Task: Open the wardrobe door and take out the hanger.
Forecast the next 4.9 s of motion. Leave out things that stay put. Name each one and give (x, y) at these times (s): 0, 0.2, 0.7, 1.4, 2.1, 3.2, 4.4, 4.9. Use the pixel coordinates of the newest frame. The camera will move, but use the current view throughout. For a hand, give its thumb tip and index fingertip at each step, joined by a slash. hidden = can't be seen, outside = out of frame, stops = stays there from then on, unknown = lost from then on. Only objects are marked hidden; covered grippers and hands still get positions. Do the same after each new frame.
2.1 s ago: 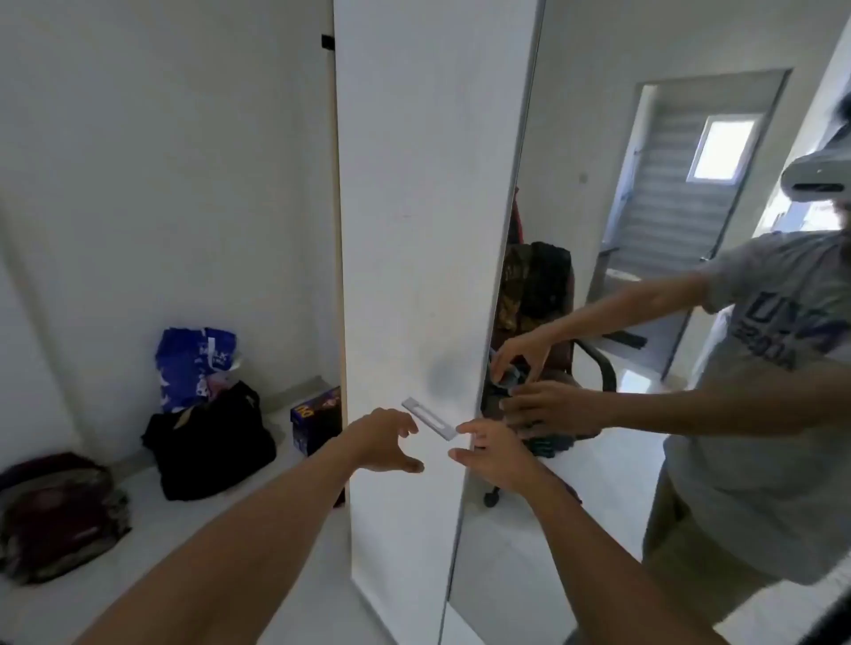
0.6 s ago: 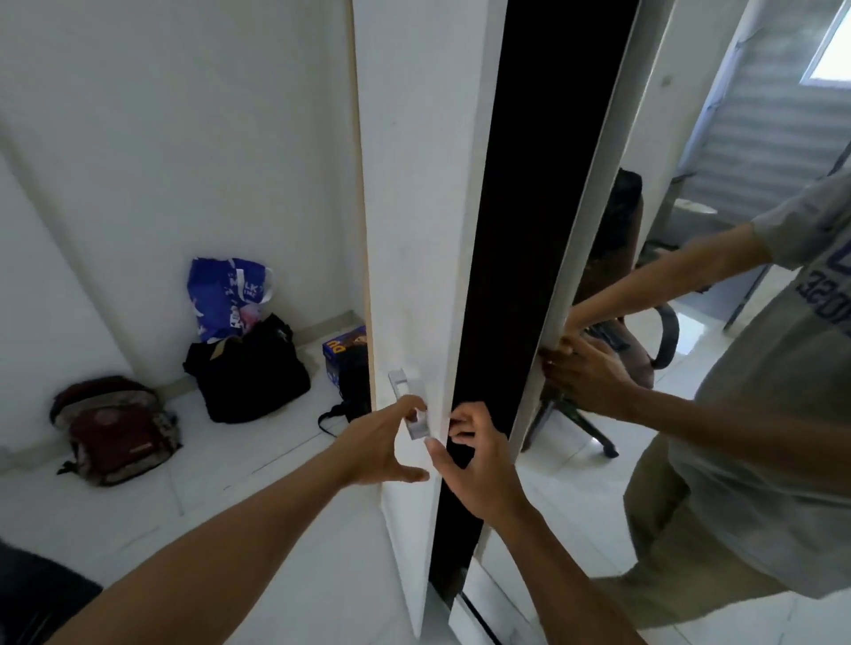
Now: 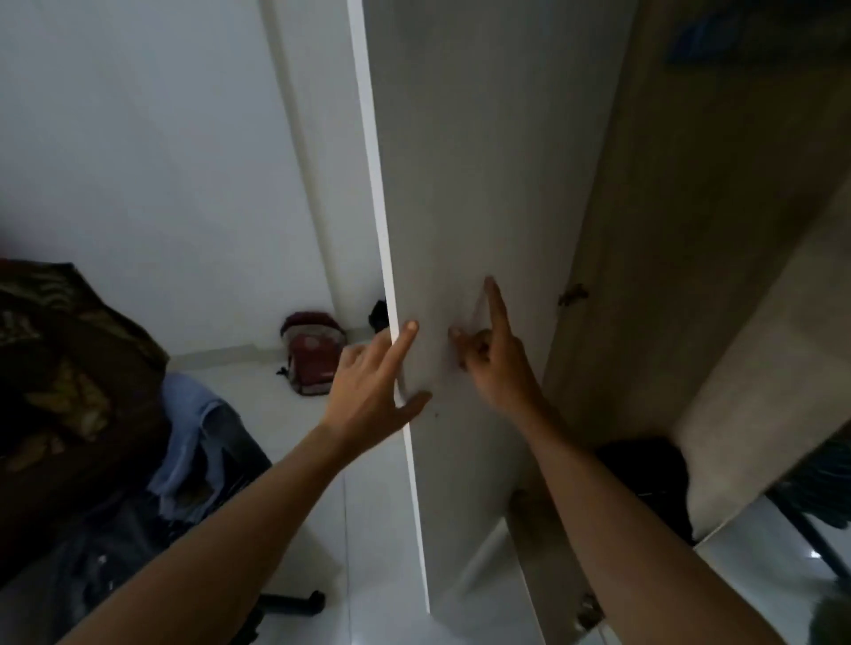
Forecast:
white wardrobe door: (472, 266) (455, 229) (462, 166) (454, 78) outside stops
blue plastic hanger: hidden (734, 10) (734, 10) (734, 10) outside outside outside outside
left hand: (428, 401)/(406, 317) (395, 366)/(367, 273) (405, 241)/(388, 168) (522, 164)/(525, 99) (789, 13)/outside (800, 26)/outside (221, 97)/outside outside
right hand: (451, 329)/(495, 278) (441, 288)/(492, 235) (472, 228)/(512, 177) (523, 171)/(546, 124) (765, 56)/outside (805, 39)/outside (286, 103)/outside outside

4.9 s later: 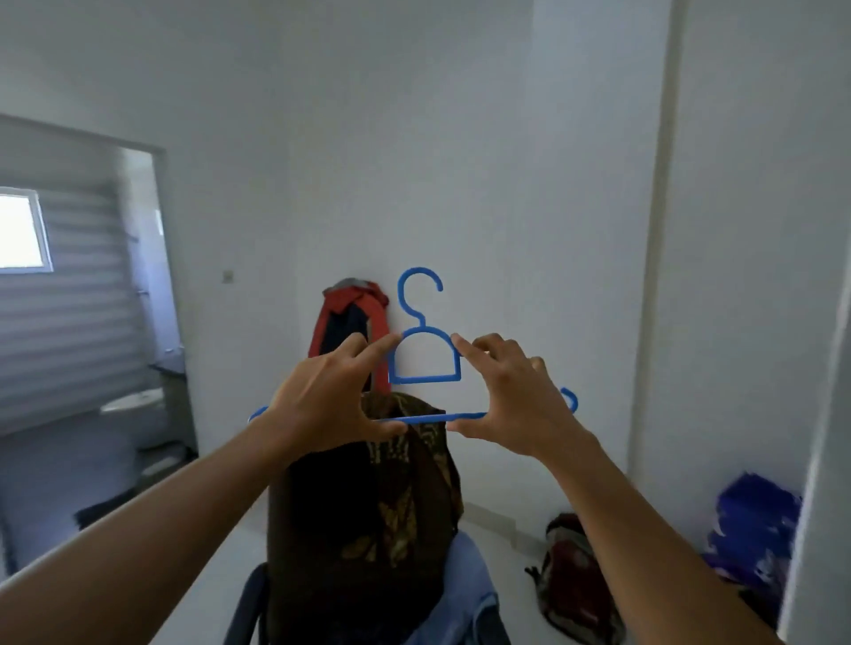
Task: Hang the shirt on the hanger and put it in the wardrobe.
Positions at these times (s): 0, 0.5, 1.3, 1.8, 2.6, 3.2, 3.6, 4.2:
blue plastic hanger: (425, 370) (413, 417) (448, 391) (456, 386) (447, 391) (463, 385) (448, 389) (461, 384)
brown batik shirt: (406, 472) (406, 472) (406, 472) (404, 466) (403, 463) (403, 463) (391, 468) (395, 455)
left hand: (411, 426)/(397, 331) (407, 453)/(395, 396) (387, 404)/(379, 390) (390, 424)/(386, 407) (407, 437)/(400, 432) (405, 419)/(381, 401) (371, 427)/(349, 419) (442, 439)/(435, 427)
right hand: (444, 423)/(456, 333) (432, 459)/(433, 404) (459, 420)/(468, 384) (463, 413)/(473, 380) (451, 417)/(462, 386) (467, 412)/(480, 381) (451, 414)/(463, 383) (464, 410)/(479, 380)

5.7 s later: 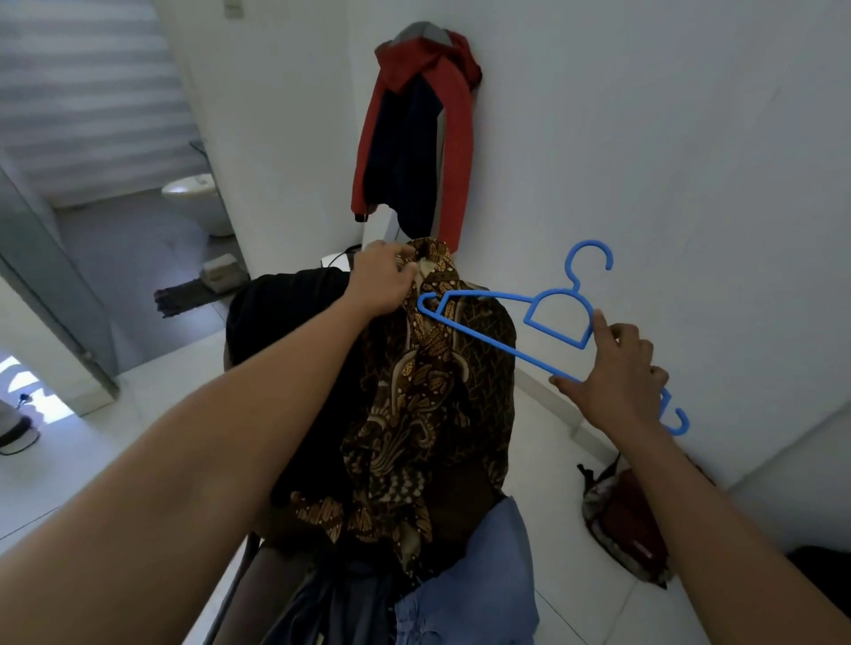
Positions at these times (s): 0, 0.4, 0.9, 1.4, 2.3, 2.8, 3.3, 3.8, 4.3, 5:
blue plastic hanger: (557, 331) (554, 329) (563, 312) (571, 226) hidden hidden hidden hidden hidden hidden
brown batik shirt: (419, 399) (420, 401) (421, 399) (448, 387) (361, 187) (308, 166) (360, 201) (506, 198) (542, 217) hidden
left hand: (412, 264)/(412, 257) (416, 268)/(413, 269) (403, 268)/(417, 243) (525, 174)/(565, 116) unknown
right hand: (551, 378)/(598, 316) (550, 376)/(596, 313) (555, 360)/(610, 296) (549, 289)/(636, 202) outside outside outside unknown

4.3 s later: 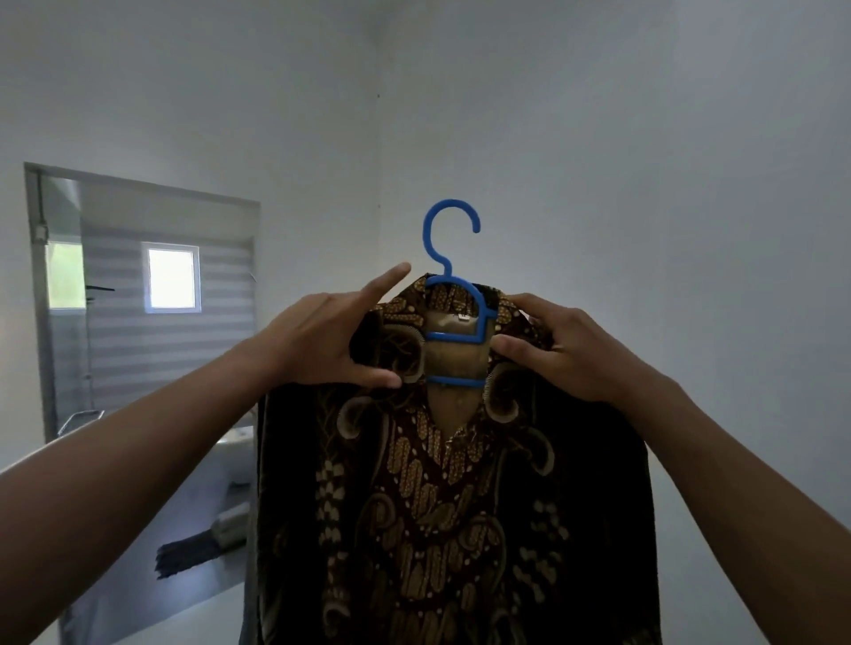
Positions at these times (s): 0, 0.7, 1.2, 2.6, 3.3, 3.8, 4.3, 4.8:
blue plastic hanger: (455, 330) (328, 403) hidden hidden hidden hidden hidden hidden
brown batik shirt: (452, 479) outside hidden hidden hidden hidden hidden hidden
left hand: (402, 373)/(402, 258) (304, 502)/(321, 285) unknown
right hand: (499, 335)/(489, 302) (359, 480)/(443, 296) unknown

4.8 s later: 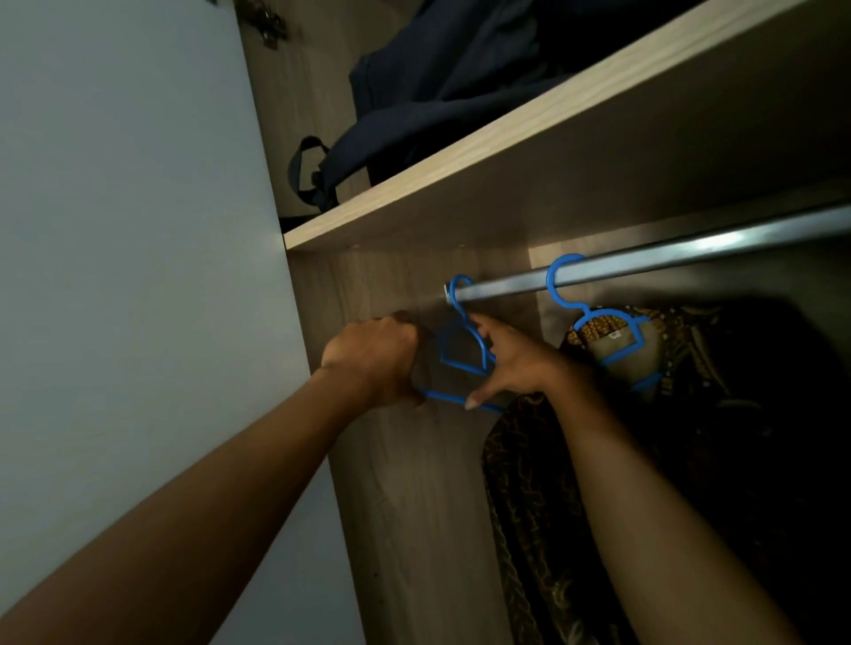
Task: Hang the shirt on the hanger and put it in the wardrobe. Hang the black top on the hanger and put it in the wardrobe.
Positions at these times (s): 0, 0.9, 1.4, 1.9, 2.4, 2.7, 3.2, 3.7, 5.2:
blue plastic hanger: (463, 359) (332, 380) hidden hidden hidden hidden hidden hidden hidden
left hand: (425, 393)/(425, 334) (286, 458)/(294, 328) unknown
right hand: (468, 408)/(471, 318) (312, 465)/(341, 315) unknown

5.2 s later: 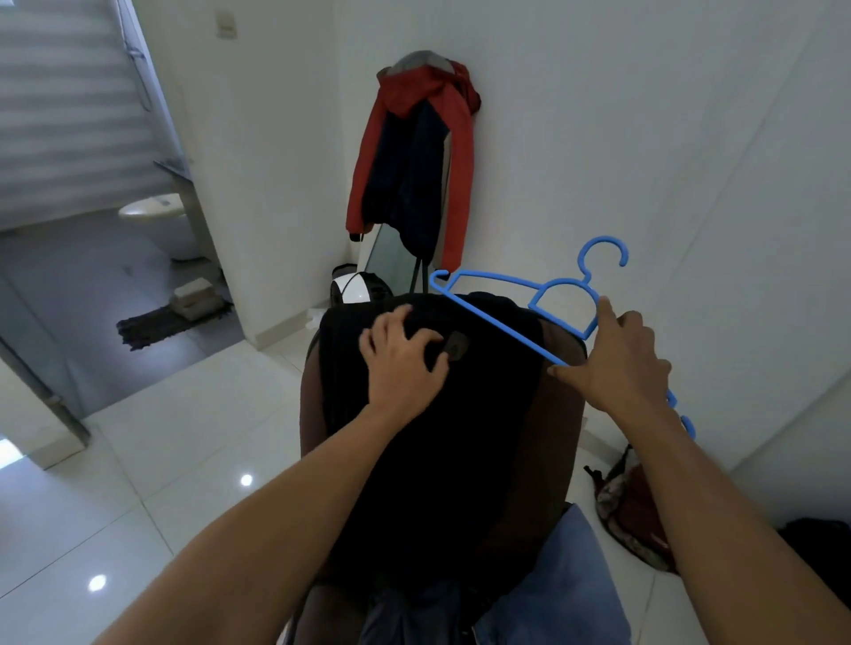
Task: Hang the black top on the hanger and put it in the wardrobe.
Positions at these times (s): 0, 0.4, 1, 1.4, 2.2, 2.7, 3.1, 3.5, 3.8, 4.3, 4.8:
blue plastic hanger: (562, 319) (553, 335) (556, 360) (553, 355) (697, 333) outside outside outside outside hidden hidden
black top: (432, 426) (430, 431) (419, 460) (416, 453) (424, 482) (543, 520) (732, 574) (805, 570) (837, 555) (826, 532) outside
left hand: (444, 357)/(438, 341) (430, 400)/(417, 343) (396, 399)/(395, 361) (343, 337)/(350, 320) (448, 281)/(481, 253) (744, 269)/(836, 207) outside unknown
right hand: (546, 369)/(601, 302) (537, 384)/(591, 319) (538, 407)/(596, 346) (540, 402)/(594, 338) (669, 406)/(773, 309) outside outside unknown

